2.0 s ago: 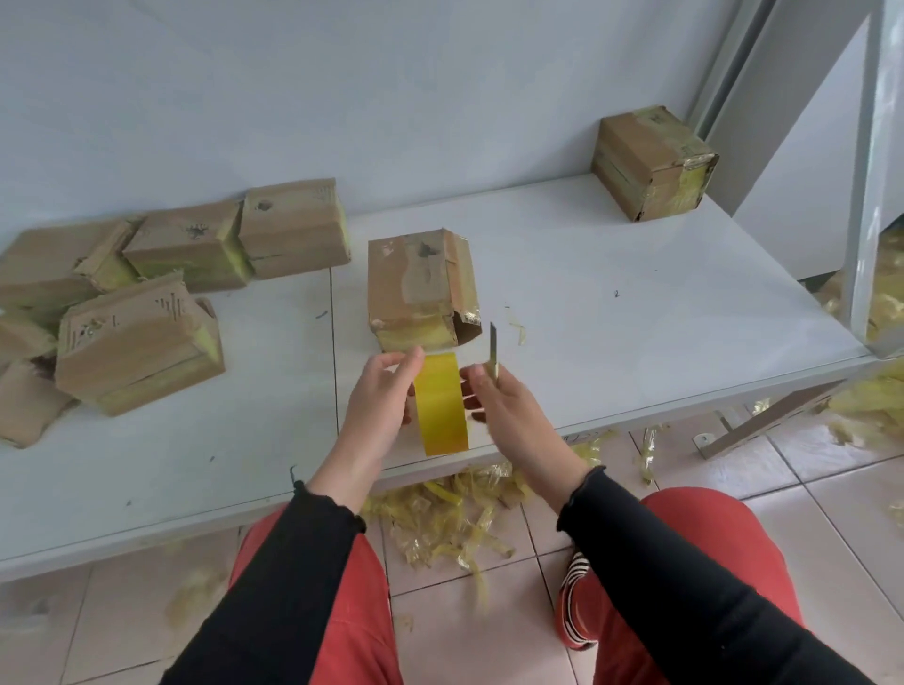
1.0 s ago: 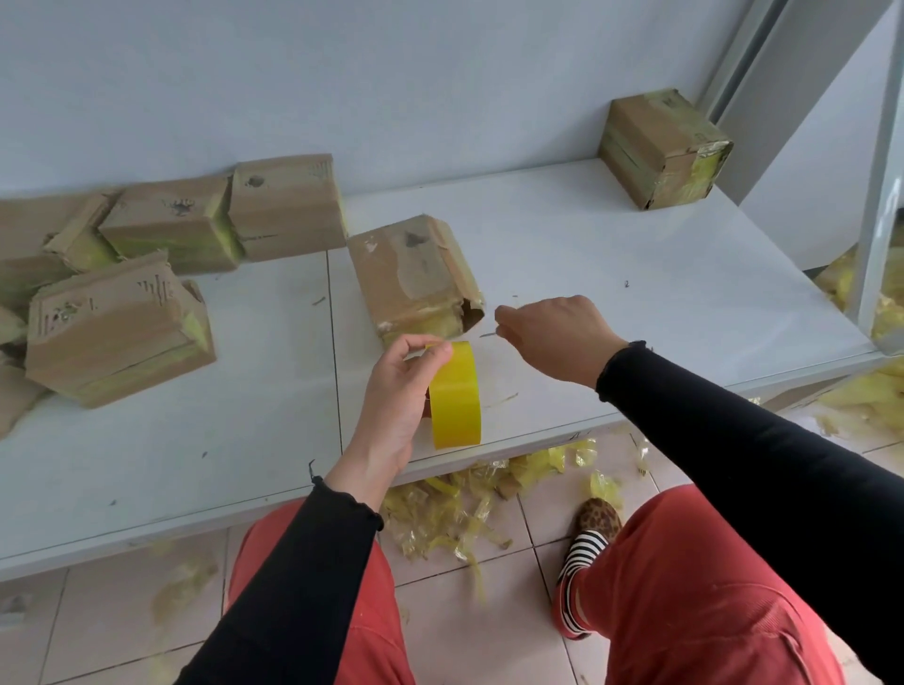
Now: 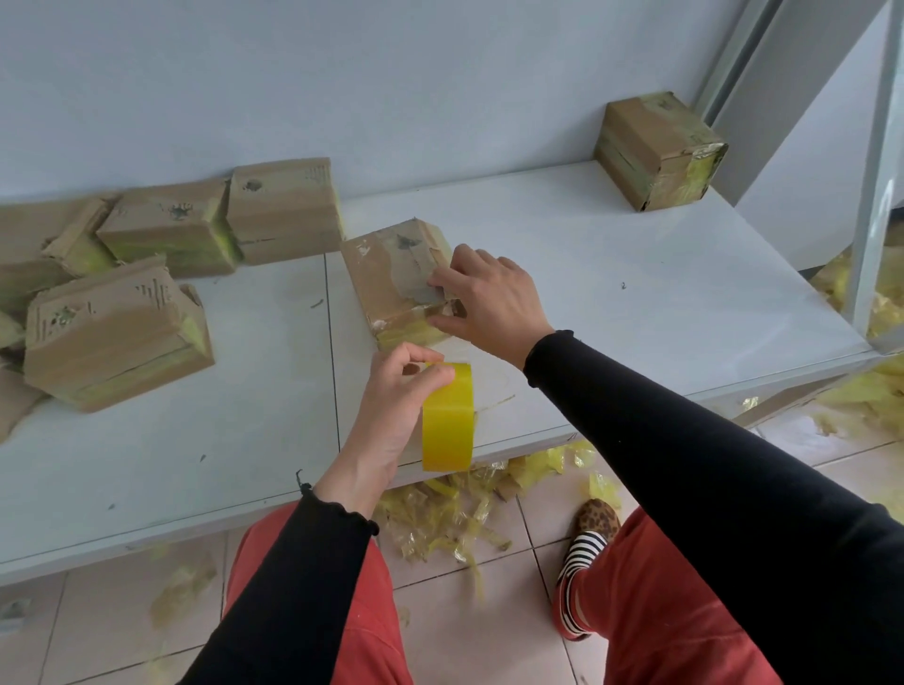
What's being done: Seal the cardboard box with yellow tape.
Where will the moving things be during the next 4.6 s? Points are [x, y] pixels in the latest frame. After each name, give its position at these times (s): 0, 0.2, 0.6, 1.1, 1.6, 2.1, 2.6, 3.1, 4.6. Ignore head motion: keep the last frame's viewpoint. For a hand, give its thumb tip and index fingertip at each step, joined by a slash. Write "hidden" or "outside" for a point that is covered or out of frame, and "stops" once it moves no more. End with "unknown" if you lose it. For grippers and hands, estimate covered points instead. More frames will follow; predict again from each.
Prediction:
roll of yellow tape: [446, 417] [443, 421] [442, 434] [473, 410] [470, 380] [470, 378] [457, 369] [464, 368] [468, 329]
utility knife: [449, 295] [470, 289] [486, 443] [521, 396] [497, 353] [485, 334] [463, 320] [471, 318] [498, 300]
left hand: [456, 364]/[449, 360] [451, 376]/[438, 371] [434, 365]/[424, 381] [414, 246]/[415, 261] [376, 166]/[370, 173] [390, 243]/[385, 255] [397, 254]/[364, 259] [417, 203]/[408, 193] [399, 285]/[385, 196]
right hand: [432, 320]/[443, 289] [451, 297]/[479, 304] [435, 467]/[446, 459] [492, 395]/[481, 423] [467, 344]/[490, 378] [459, 332]/[475, 367] [440, 322]/[455, 355] [448, 308]/[465, 358] [470, 293]/[495, 328]

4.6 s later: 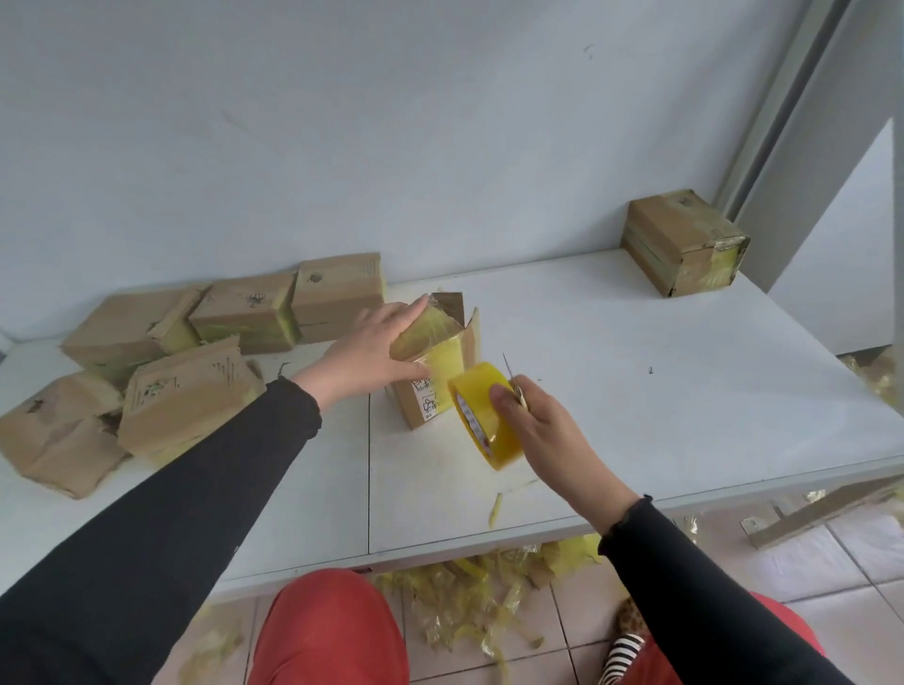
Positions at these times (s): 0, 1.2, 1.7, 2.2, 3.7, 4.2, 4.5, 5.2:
small cardboard box with white label: [434, 360] [424, 393] [437, 391] [453, 363] [443, 364] stops
roll of yellow tape: [489, 415] [451, 369] [492, 469] [444, 469] [435, 494] [435, 515] [455, 511] [568, 453]
utility knife: [517, 390] [502, 361] [515, 440] [473, 451] [486, 410] [466, 381] [499, 421] [615, 431]
left hand: [431, 370]/[423, 292] [406, 351]/[427, 324] [462, 351]/[436, 313] [493, 388]/[473, 317] [441, 433]/[447, 440] [452, 460]/[463, 459] [469, 468]/[482, 457] [599, 490]/[601, 472]
right hand: [491, 384]/[514, 414] [474, 356]/[463, 371] [485, 427]/[515, 462] [448, 447]/[440, 455] [496, 401]/[518, 417] [486, 389]/[462, 373] [506, 397]/[488, 425] [621, 431]/[618, 433]

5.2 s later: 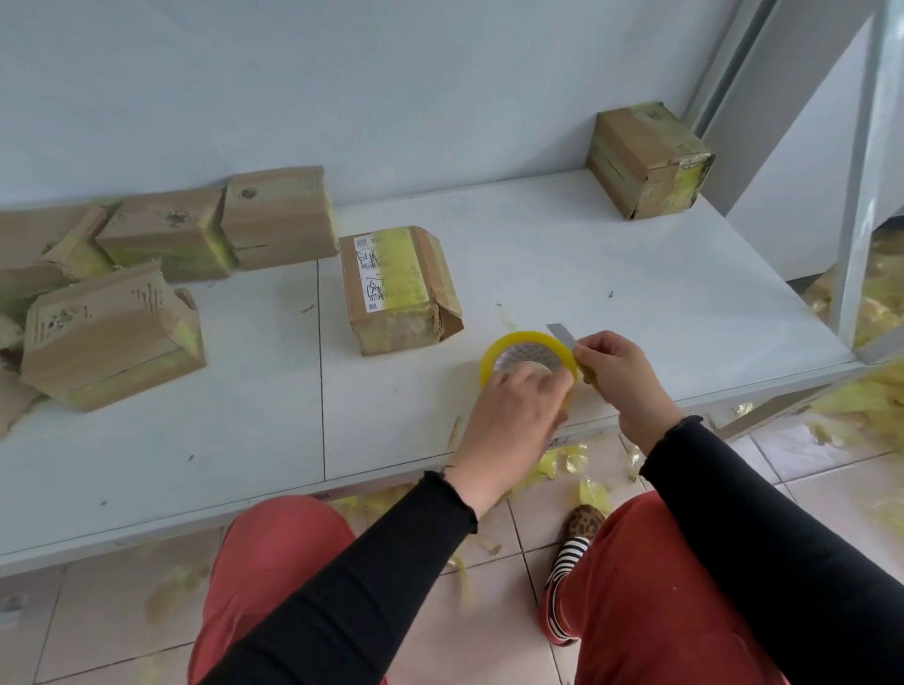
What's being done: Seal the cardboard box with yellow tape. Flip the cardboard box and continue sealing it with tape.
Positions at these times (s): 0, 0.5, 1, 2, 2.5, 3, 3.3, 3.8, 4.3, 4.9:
small cardboard box with white label: [400, 290] [400, 290] [393, 287] [379, 339] [381, 338] [397, 312] [400, 316] [398, 317] [397, 315] [392, 305]
left hand: [556, 409]/[558, 391] [415, 311]/[419, 289] [401, 327]/[400, 280] [362, 320]/[354, 264] [343, 307]/[354, 311] [367, 290]/[369, 252] [382, 286]/[367, 262] [398, 294]/[368, 263] [403, 285]/[360, 248] [394, 272]/[356, 243]
right hand: [579, 352]/[576, 354] [465, 299]/[458, 285] [423, 326]/[429, 303] [400, 325]/[412, 272] [417, 315]/[453, 299] [457, 298]/[444, 283] [440, 311]/[447, 269] [425, 297]/[432, 274] [421, 282]/[439, 266] [414, 274]/[439, 256]

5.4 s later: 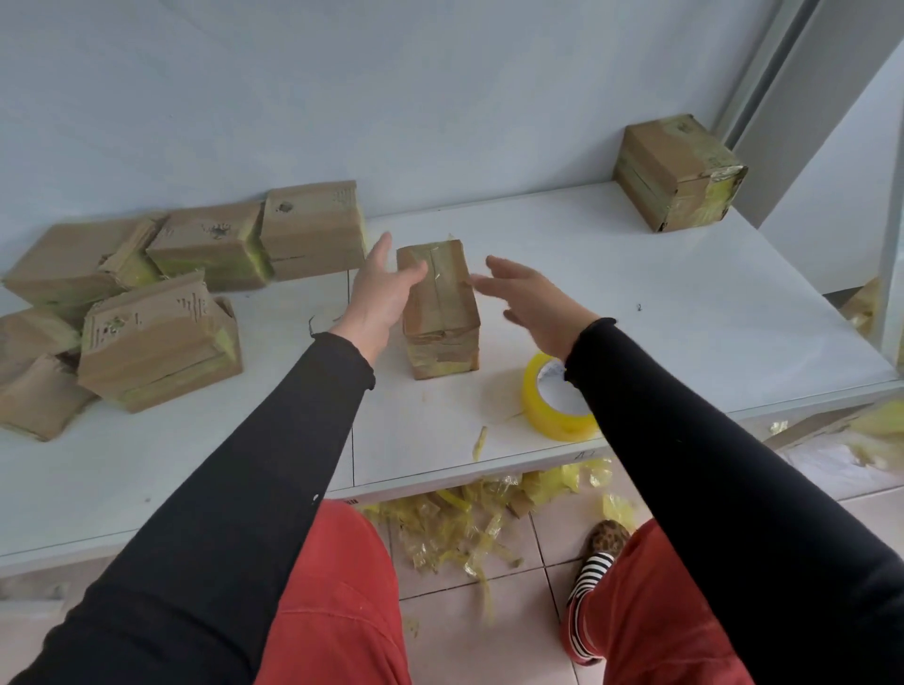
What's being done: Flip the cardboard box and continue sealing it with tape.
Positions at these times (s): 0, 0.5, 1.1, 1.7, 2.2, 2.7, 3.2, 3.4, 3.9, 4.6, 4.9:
small cardboard box with white label: [438, 308] [438, 308] [438, 308] [438, 308] [438, 308] [438, 308] [438, 308] [438, 308] [446, 284] [449, 293] [449, 293]
roll of yellow tape: [565, 395] [573, 390] [538, 424] [482, 368] [494, 381] [486, 400] [481, 457] [479, 429] [470, 359] [470, 362] [489, 350]
utility knife: [618, 373] [621, 376] [535, 355] [524, 384] [553, 397] [518, 470] [527, 452] [522, 409] [507, 330] [502, 339] [525, 313]
left hand: [422, 262]/[388, 231] [624, 408]/[581, 335] [570, 392]/[555, 371] [462, 319]/[467, 308] [465, 337]/[472, 322] [470, 335]/[469, 334] [414, 238]/[419, 242] [419, 188]/[423, 195] [423, 211]/[426, 230] [421, 220]/[424, 233] [416, 217]/[419, 233]
right hand: [472, 280]/[486, 263] [607, 359]/[611, 383] [547, 343]/[541, 352] [531, 375]/[533, 400] [514, 407]/[535, 409] [490, 466]/[495, 431] [493, 449]/[514, 472] [477, 407]/[478, 423] [482, 330]/[468, 355] [479, 330]/[476, 357] [500, 314]/[500, 346]

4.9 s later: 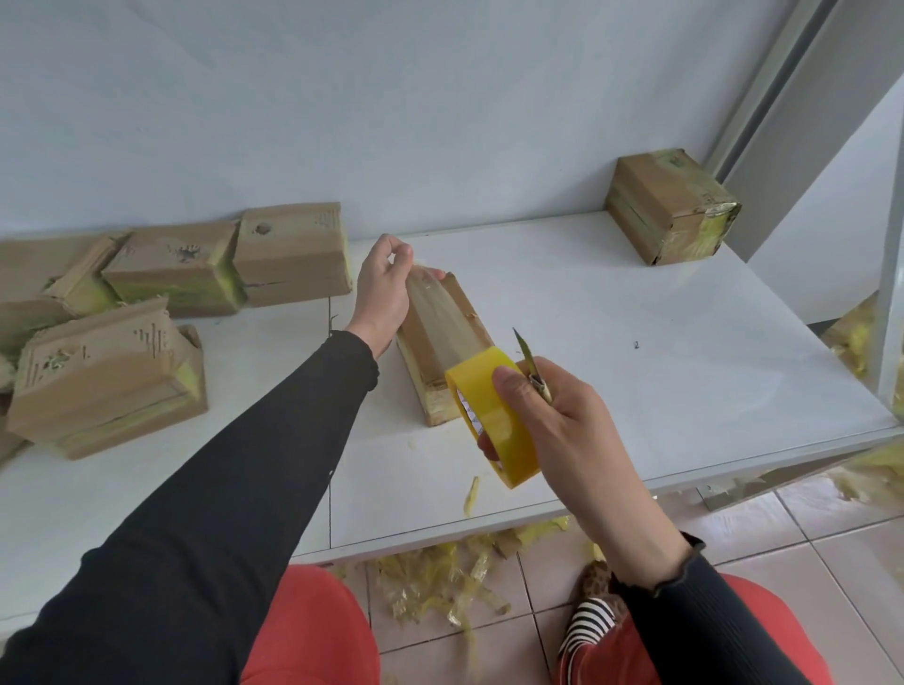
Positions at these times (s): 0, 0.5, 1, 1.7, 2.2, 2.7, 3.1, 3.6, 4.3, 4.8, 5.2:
small cardboard box with white label: [444, 339] [449, 346] [440, 346] [453, 356] [454, 349] [434, 351] [455, 354] [440, 338] [435, 358] [447, 366] [431, 370]
roll of yellow tape: [494, 418] [487, 438] [487, 435] [488, 439] [492, 441] [495, 354] [442, 260] [490, 417] [484, 360] [439, 300] [461, 342]
utility knife: [534, 371] [517, 410] [518, 408] [519, 411] [520, 410] [564, 339] [500, 258] [538, 394] [556, 346] [504, 288] [530, 341]
left hand: [406, 247]/[409, 263] [409, 265]/[412, 277] [386, 305]/[396, 312] [479, 308]/[433, 257] [474, 317]/[434, 255] [433, 309]/[435, 295] [445, 329]/[429, 264] [451, 357]/[429, 271] [428, 323]/[432, 332] [425, 342]/[439, 303] [425, 374]/[439, 300]
right hand: [502, 367]/[501, 400] [490, 406]/[494, 430] [490, 401]/[492, 426] [490, 408]/[500, 429] [495, 413]/[500, 436] [538, 322]/[497, 341] [467, 248]/[442, 278] [512, 389]/[509, 418] [518, 332]/[515, 367] [470, 276]/[450, 310] [493, 331]/[481, 356]

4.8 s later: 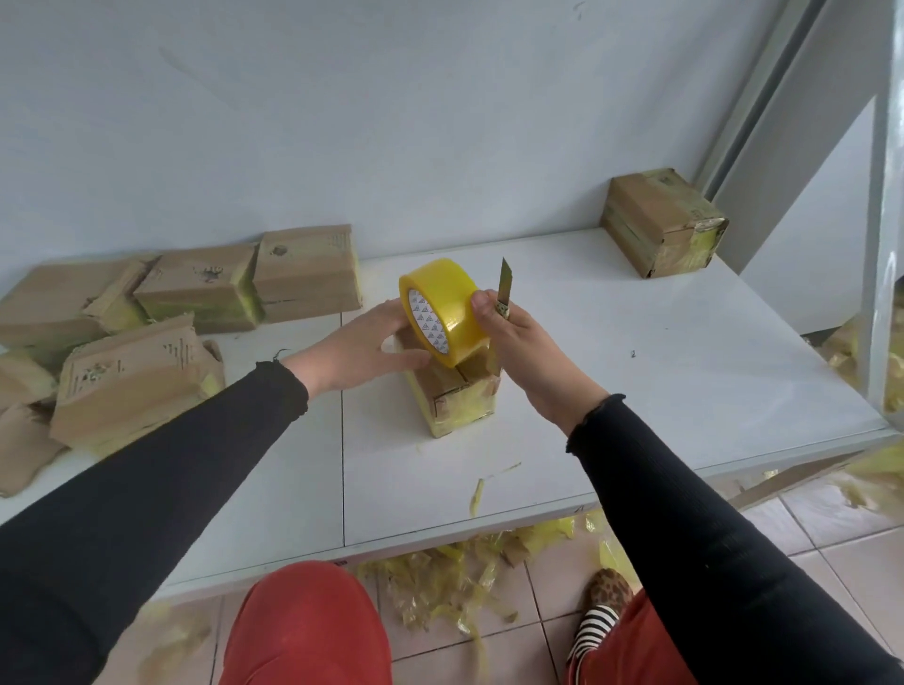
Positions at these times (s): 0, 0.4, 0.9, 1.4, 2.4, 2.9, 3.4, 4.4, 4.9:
small cardboard box with white label: [452, 374] [437, 378] [452, 365] [453, 338] stops
roll of yellow tape: [444, 312] [463, 350] [510, 467] [463, 448] [466, 474] [468, 470] [435, 481] [529, 452] [600, 448]
utility knife: [503, 301] [527, 348] [541, 429] [490, 454] [502, 389] [496, 404] [478, 353] [556, 391] [613, 400]
left hand: [431, 351]/[444, 315] [432, 381]/[443, 313] [468, 333]/[451, 310] [512, 368]/[486, 285] [456, 418]/[460, 422] [456, 421]/[457, 422] [454, 420]/[455, 426] [550, 468]/[535, 395] [556, 457]/[574, 423]
right hand: [471, 290]/[454, 322] [492, 339]/[482, 362] [513, 427]/[539, 464] [469, 442]/[474, 461] [503, 388]/[525, 406] [500, 393]/[529, 408] [504, 375]/[478, 335] [562, 397]/[564, 410] [647, 398]/[625, 383]

